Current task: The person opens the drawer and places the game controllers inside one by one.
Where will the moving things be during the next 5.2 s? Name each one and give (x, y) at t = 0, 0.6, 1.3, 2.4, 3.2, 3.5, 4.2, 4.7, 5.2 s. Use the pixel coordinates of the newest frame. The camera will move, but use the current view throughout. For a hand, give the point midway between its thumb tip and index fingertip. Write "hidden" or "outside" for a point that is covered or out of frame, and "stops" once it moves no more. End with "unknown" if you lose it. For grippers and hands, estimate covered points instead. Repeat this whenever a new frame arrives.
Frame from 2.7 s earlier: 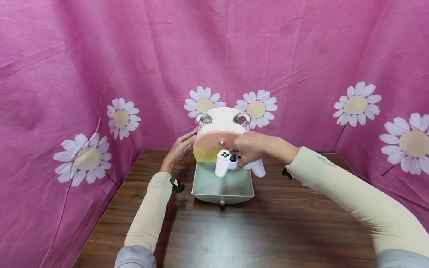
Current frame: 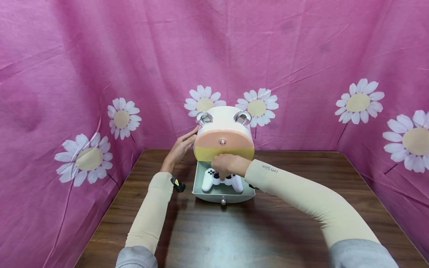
right hand: (225, 178) (227, 174) (229, 173) (230, 196) (232, 209) (231, 210) (230, 207) (232, 203) (230, 196)

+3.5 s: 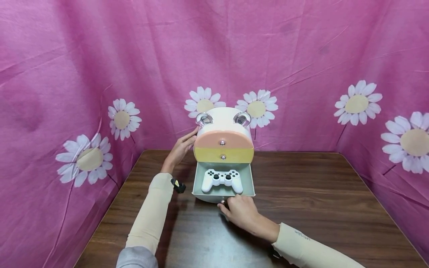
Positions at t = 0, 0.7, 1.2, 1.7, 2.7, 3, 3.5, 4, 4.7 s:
pale green drawer: (224, 185) (224, 184) (225, 182) (224, 178) (223, 174) (223, 172) (223, 171) (222, 170) (222, 167)
right hand: (231, 211) (230, 208) (231, 203) (230, 197) (229, 188) (229, 184) (228, 183) (228, 178) (228, 175)

